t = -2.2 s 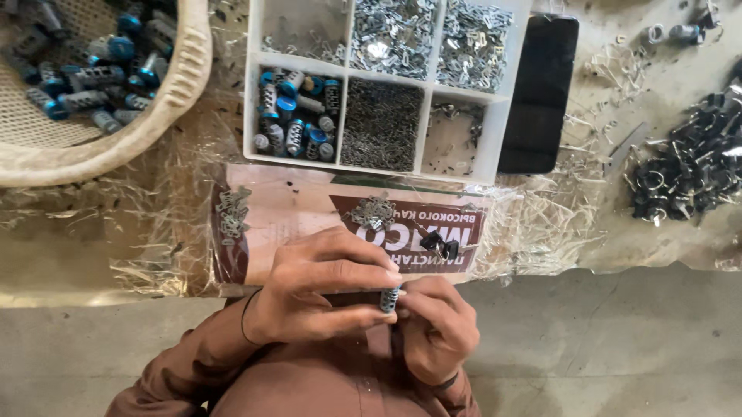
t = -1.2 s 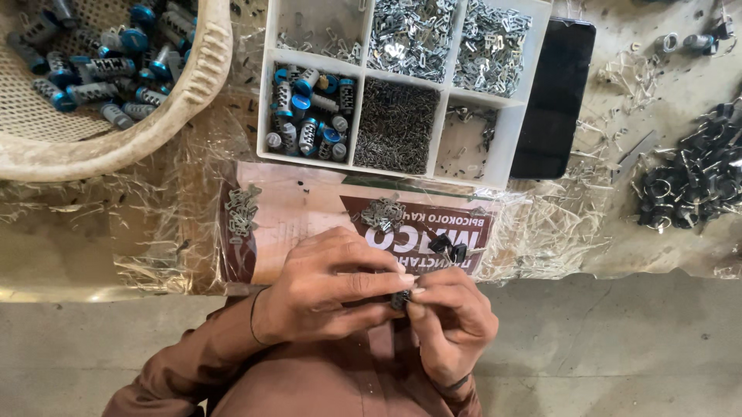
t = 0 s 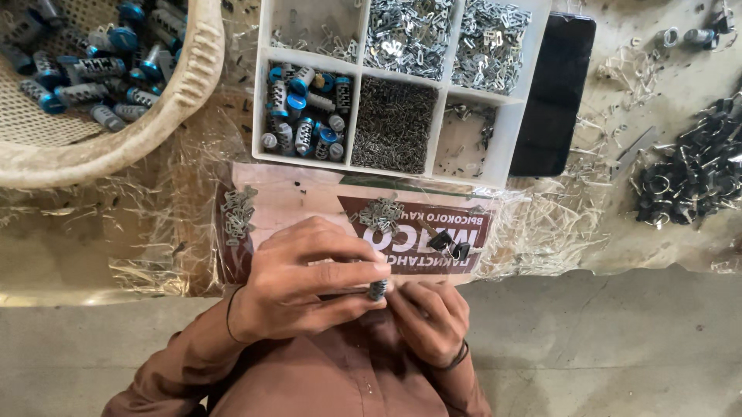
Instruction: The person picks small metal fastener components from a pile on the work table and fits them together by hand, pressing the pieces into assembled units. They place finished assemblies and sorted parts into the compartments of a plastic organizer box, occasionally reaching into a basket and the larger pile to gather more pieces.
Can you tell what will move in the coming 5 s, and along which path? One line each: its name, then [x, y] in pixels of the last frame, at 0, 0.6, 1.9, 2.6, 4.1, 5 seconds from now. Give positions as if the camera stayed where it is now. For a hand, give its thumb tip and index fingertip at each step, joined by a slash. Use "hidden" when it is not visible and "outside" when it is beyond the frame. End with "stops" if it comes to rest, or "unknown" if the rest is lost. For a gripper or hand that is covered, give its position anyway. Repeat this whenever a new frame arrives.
grey lock cylinder with blue cap: [377, 290] [394, 299] [396, 298] [413, 297] [421, 303] [405, 284]
black-headed keys on a ring: [450, 246] [450, 246] [450, 246] [450, 246] [450, 246] [442, 288]
left hand: [374, 299]/[380, 270] [385, 312]/[396, 280] [392, 308]/[402, 280] [401, 308]/[417, 279] [391, 309]/[425, 289] [391, 291]/[405, 273]
right hand: [394, 298]/[392, 285] [409, 300]/[417, 292] [479, 207]/[500, 193] [442, 307]/[442, 297] [424, 312]/[441, 290] [433, 291]/[449, 273]

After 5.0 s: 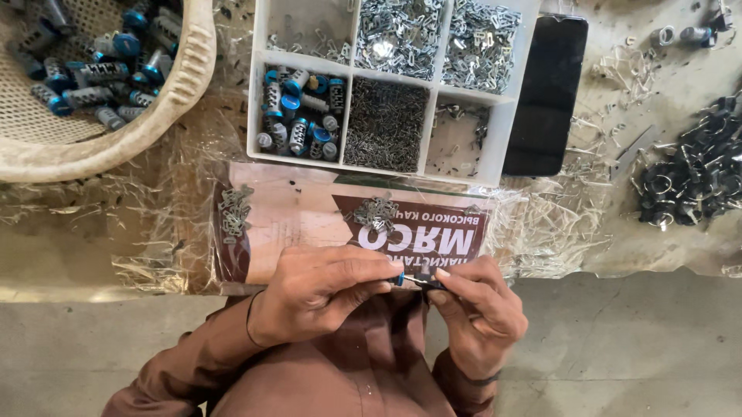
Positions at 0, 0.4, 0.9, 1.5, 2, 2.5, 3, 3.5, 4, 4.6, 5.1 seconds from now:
black-headed keys on a ring: [434, 285] [414, 278] hidden hidden hidden hidden hidden hidden hidden hidden hidden
black-headed keys on a ring: hidden hidden hidden hidden hidden outside [633, 217] [568, 221] [557, 208] stops
grey lock cylinder with keys: [697, 36] [697, 36] [697, 36] [697, 36] outside hidden hidden hidden hidden hidden hidden
left hand: [382, 286]/[393, 267] [377, 287]/[375, 269] [314, 243]/[308, 222] [344, 220]/[335, 199] [338, 190]/[328, 164] [339, 195]/[331, 170] [351, 210]/[339, 190] [349, 208]/[335, 191] [299, 168]/[320, 136] [338, 135]/[340, 115] [402, 234]/[409, 205]
right hand: [426, 288]/[441, 270] [403, 282]/[410, 262] [576, 163]/[617, 102] [735, 109]/outside outside outside [685, 242]/[712, 238] [574, 205]/[582, 197] [554, 266]/[572, 255] [423, 249]/[435, 239] [411, 224]/[430, 197]

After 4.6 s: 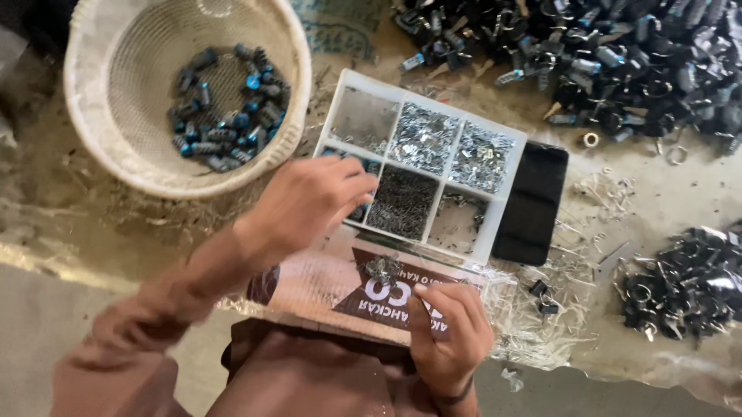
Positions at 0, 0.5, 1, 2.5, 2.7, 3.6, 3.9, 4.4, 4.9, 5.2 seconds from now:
grey lock cylinder with blue cap: hidden [409, 259] [392, 205] [385, 194] [383, 197] [379, 188] [379, 189] [378, 192] [375, 197] [375, 197]
left hand: [366, 202]/[370, 189] [398, 278]/[404, 255] [385, 226]/[390, 184] [382, 213]/[379, 174] [383, 213]/[380, 177] [377, 207]/[375, 170] stops
right hand: [414, 297]/[424, 290] [408, 276]/[426, 259] [402, 198]/[409, 187] [408, 200]/[406, 199] [400, 202]/[401, 198] [402, 183]/[410, 171] [411, 175]/[418, 168] [391, 198]/[395, 191] [393, 205]/[397, 196] [395, 206]/[396, 199]

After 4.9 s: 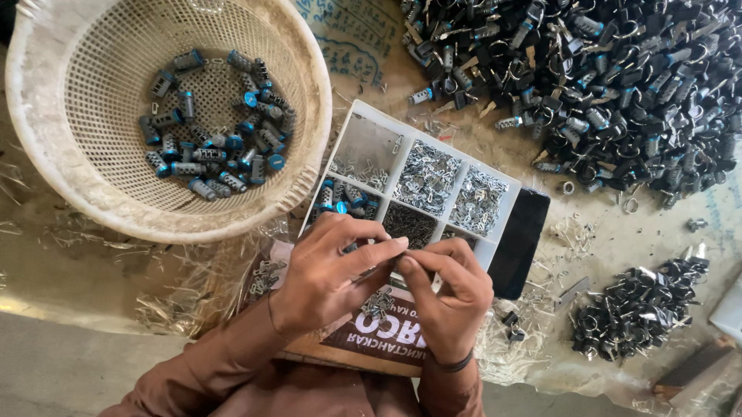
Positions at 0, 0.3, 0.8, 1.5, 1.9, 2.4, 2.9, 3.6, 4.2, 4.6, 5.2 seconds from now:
right hand: [404, 258]/[409, 250] [407, 261]/[410, 254] [406, 236]/[417, 225] [405, 256]/[408, 254] [409, 244]/[423, 231] [407, 259]/[409, 255] [396, 258]/[407, 252] [392, 257]/[404, 250] [399, 259]/[406, 253] [415, 256]/[418, 253] [411, 261]/[429, 244]

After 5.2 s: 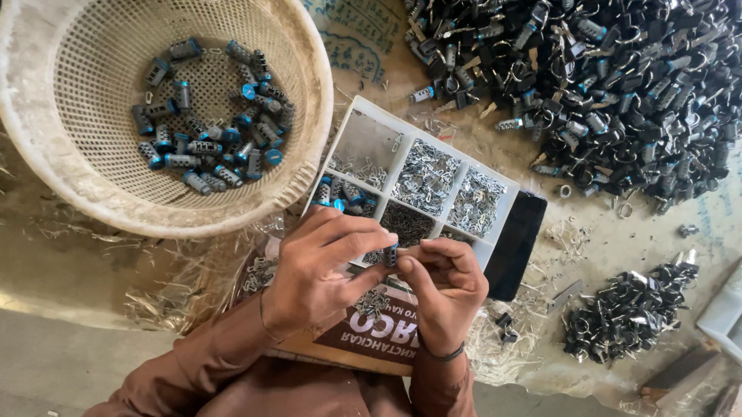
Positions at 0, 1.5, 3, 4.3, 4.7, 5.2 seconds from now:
grey lock cylinder with blue cap: [391, 254] [419, 354] [425, 401] [424, 400] [426, 406] [424, 386]
left hand: [384, 267]/[390, 236] [413, 361]/[428, 339] [407, 408]/[434, 387] [407, 403]/[437, 386] [409, 412]/[437, 394] [412, 391]/[435, 372]
right hand: [408, 261]/[427, 244] [387, 369]/[445, 337] [429, 389]/[442, 396] [421, 386]/[429, 387] [415, 389]/[425, 366] [391, 382]/[402, 371]

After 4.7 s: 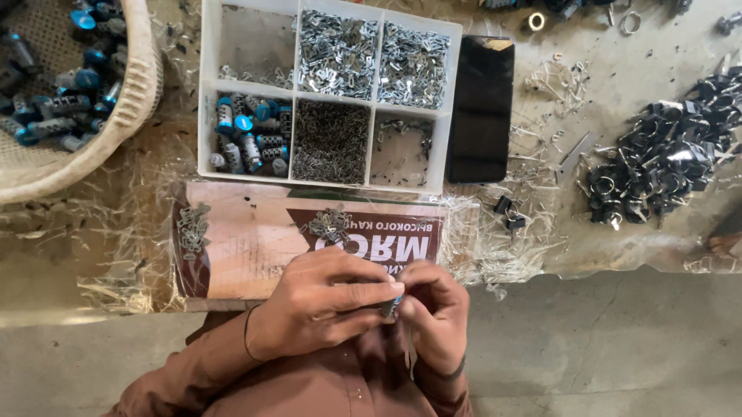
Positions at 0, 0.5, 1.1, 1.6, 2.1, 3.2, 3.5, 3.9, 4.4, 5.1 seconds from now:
grey lock cylinder with blue cap: [391, 307] [385, 287] [378, 288] [379, 292] [376, 308] [369, 305] [265, 273] [65, 293] [148, 279] [298, 313]
left hand: [377, 320]/[394, 289] [377, 297]/[389, 267] [372, 299]/[382, 269] [374, 303]/[383, 275] [367, 320]/[380, 288] [357, 316]/[372, 289] [270, 287]/[251, 254] [102, 299]/[28, 278] [172, 292]/[122, 262] [297, 322]/[290, 295]
right hand: [396, 298]/[403, 272] [383, 302]/[385, 286] [404, 292]/[420, 283] [404, 299]/[411, 296] [391, 318]/[393, 309] [382, 308]/[392, 292] [292, 310]/[296, 291] [195, 307]/[187, 253] [243, 303]/[238, 271] [336, 310]/[331, 302]

